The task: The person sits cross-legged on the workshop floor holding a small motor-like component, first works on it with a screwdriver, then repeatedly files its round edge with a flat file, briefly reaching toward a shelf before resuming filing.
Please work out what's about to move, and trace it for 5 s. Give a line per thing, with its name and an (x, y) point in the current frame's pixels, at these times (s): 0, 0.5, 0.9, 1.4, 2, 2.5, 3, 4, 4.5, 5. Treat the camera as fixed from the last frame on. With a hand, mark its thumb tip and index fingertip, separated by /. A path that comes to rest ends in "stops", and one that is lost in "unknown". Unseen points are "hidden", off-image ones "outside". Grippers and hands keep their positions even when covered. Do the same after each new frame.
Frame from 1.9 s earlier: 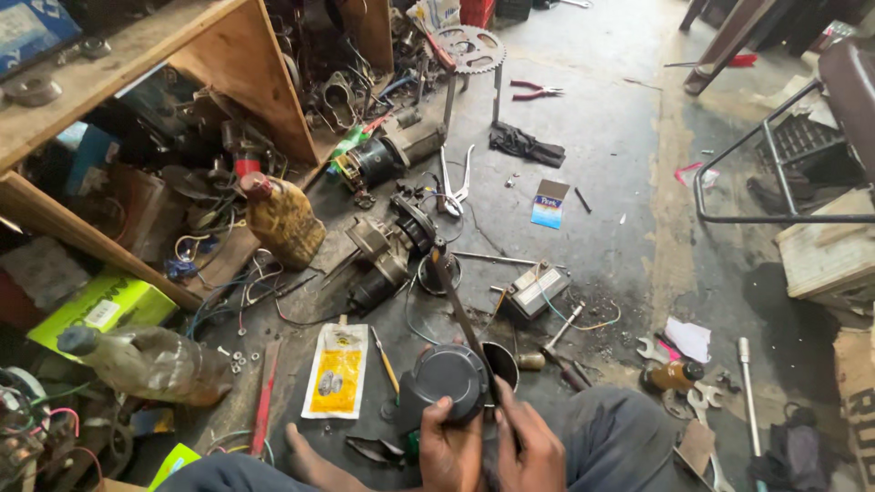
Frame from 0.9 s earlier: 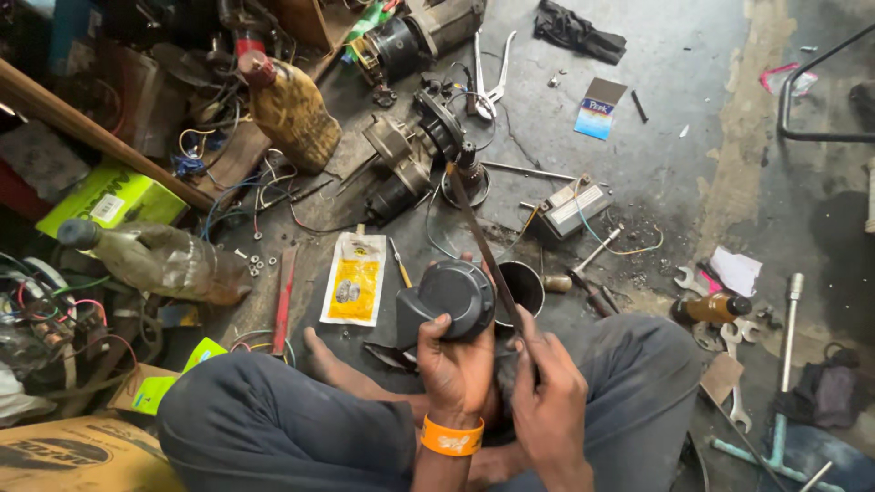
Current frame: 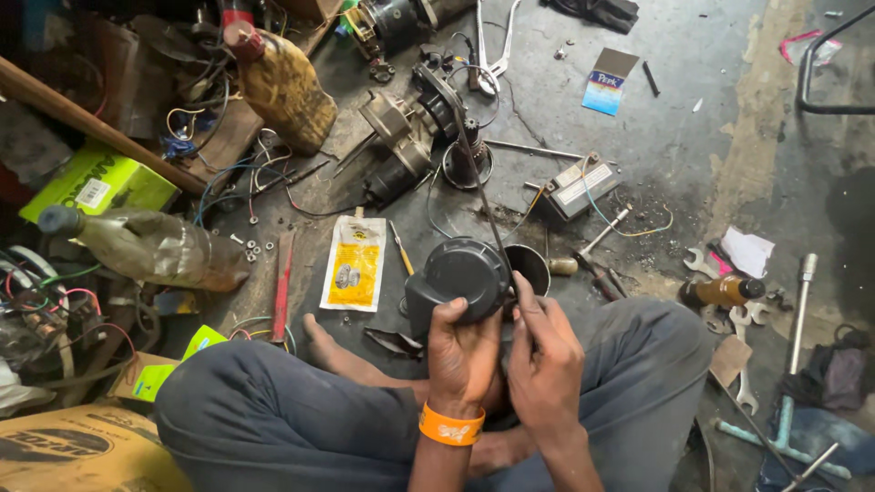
black round vehicle horn: (459, 280) (459, 284) (452, 284) (456, 284) (464, 284) (465, 284) (468, 285) (442, 279) (445, 292) (445, 294)
flat metal file blade with orange tip: (495, 230) (490, 231) (535, 232) (492, 237) (500, 239) (499, 237) (499, 232) (491, 250) (474, 262) (476, 265)
left hand: (455, 300)/(467, 265) (459, 305)/(476, 262) (454, 304)/(468, 259) (453, 303)/(468, 275) (463, 303)/(475, 276) (460, 301)/(473, 277) (462, 301)/(473, 275) (430, 288)/(451, 267) (455, 299)/(453, 286) (456, 299)/(457, 290)
right hand: (521, 319)/(519, 275) (522, 323)/(521, 281) (541, 320)/(544, 283) (522, 316)/(521, 281) (528, 312)/(527, 274) (525, 314)/(524, 277) (529, 313)/(528, 276) (521, 318)/(519, 291) (502, 319)/(504, 299) (495, 319)/(496, 290)

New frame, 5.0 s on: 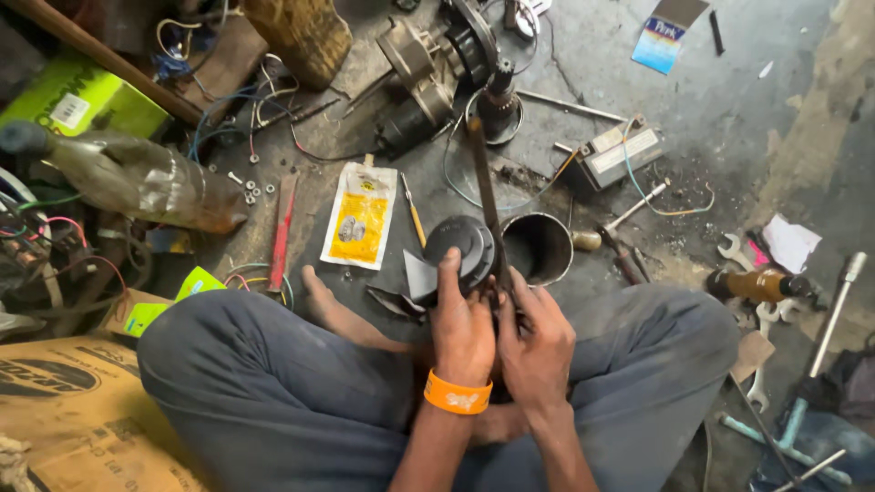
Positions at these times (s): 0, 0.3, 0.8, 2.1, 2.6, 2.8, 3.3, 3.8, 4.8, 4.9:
black round vehicle horn: (455, 256) (455, 252) (452, 249) (457, 239) (459, 237) (464, 239) (475, 246) (474, 248) (487, 247) (485, 249)
flat metal file blade with orange tip: (494, 228) (494, 224) (493, 222) (546, 249) (517, 247) (512, 233) (529, 229) (529, 233) (542, 226) (544, 233)
left hand: (467, 262)/(468, 253) (449, 256)/(469, 255) (460, 258)/(467, 249) (453, 247)/(470, 236) (458, 250)/(479, 234) (463, 252)/(485, 239) (480, 259)/(489, 247) (481, 259)/(484, 245) (492, 260)/(483, 241) (489, 258)/(486, 244)
right hand: (507, 289)/(512, 258) (507, 289)/(512, 255) (502, 288)/(510, 248) (556, 301)/(557, 272) (516, 294)/(523, 275) (511, 286)/(523, 262) (521, 280)/(541, 234) (523, 278)/(545, 234) (530, 278)/(555, 236) (532, 274)/(557, 236)

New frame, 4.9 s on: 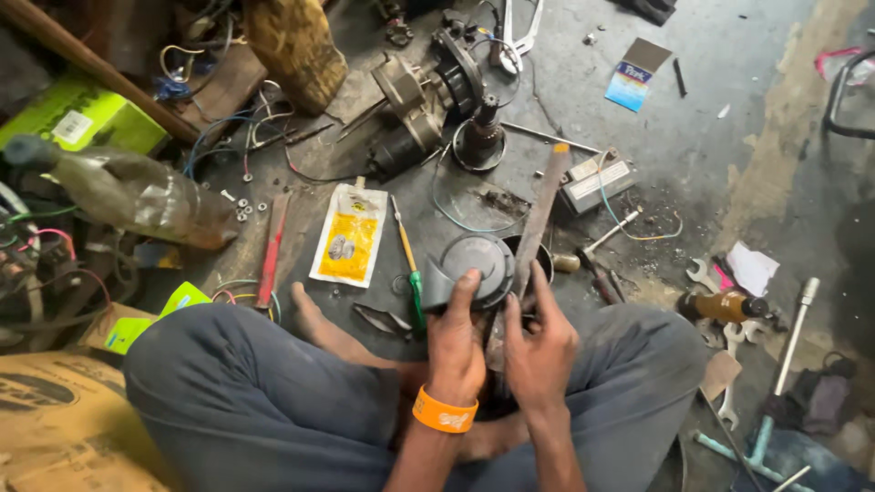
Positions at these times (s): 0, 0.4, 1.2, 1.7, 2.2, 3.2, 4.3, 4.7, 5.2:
black round vehicle horn: (470, 271) (473, 268) (481, 272) (493, 275) (477, 271) stops
flat metal file blade with orange tip: (526, 256) (559, 270) (551, 266) (537, 253) (526, 258) stops
left hand: (475, 279)/(472, 266) (472, 277)/(467, 263) (483, 281)/(479, 266) (496, 284)/(483, 266) (482, 280)/(467, 262) (484, 282)/(475, 268) (475, 279)/(468, 266) (481, 281)/(468, 265) (482, 281)/(473, 267)
right hand: (515, 295)/(538, 259) (552, 302)/(571, 266) (536, 309)/(564, 271) (531, 299)/(556, 267) (513, 312)/(535, 276) (510, 307)/(533, 270) stops

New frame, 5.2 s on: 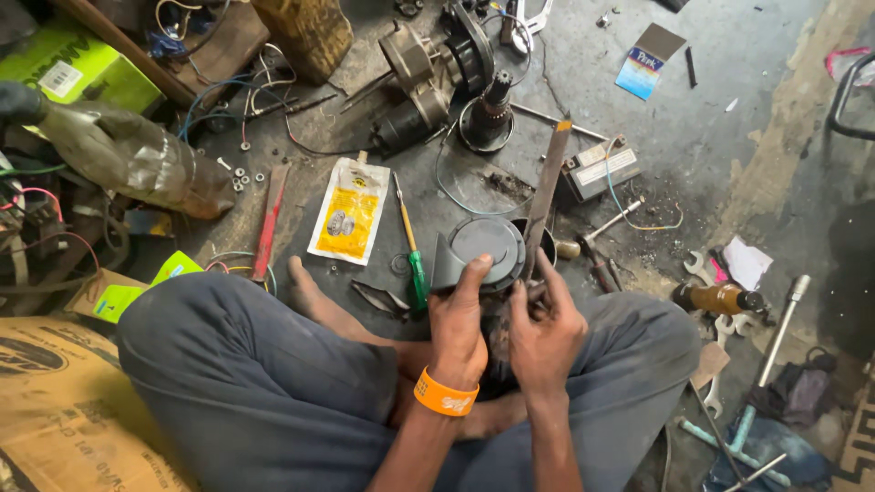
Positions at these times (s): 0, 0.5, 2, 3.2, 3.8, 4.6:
black round vehicle horn: (481, 254) (480, 253) (470, 250) (538, 305) (541, 317) (465, 280)
flat metal file blade with orange tip: (532, 239) (526, 235) (521, 239) (586, 244) (593, 241) (537, 272)
left hand: (484, 262)/(474, 248) (483, 262)/(470, 247) (467, 255)/(460, 243) (538, 347)/(559, 257) (544, 355)/(525, 256) (459, 293)/(480, 255)
right hand: (515, 287)/(540, 250) (513, 284)/(536, 247) (515, 278)/(536, 242) (554, 292)/(542, 264) (566, 293)/(546, 269) (552, 322)/(545, 308)

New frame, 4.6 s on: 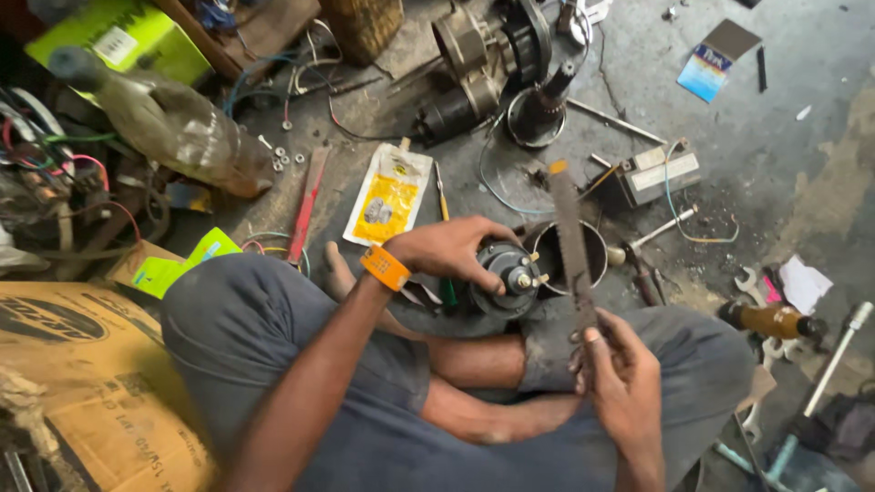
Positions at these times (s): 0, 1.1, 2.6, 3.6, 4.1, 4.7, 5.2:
black round vehicle horn: (503, 279) (493, 318) (490, 312) (488, 312) (483, 311) stops
flat metal file blade with orange tip: (578, 276) (544, 279) (542, 281) (543, 275) (532, 273) stops
left hand: (498, 292)/(520, 254) (502, 322)/(525, 302) (498, 319)/(526, 296) (493, 324)/(525, 299) (489, 320)/(522, 293) stops
right hand: (591, 329)/(583, 314) (559, 343)/(565, 302) (555, 350)/(564, 308) (552, 342)/(565, 299) (549, 340)/(557, 297) (547, 334)/(556, 291) (546, 331)/(557, 288)

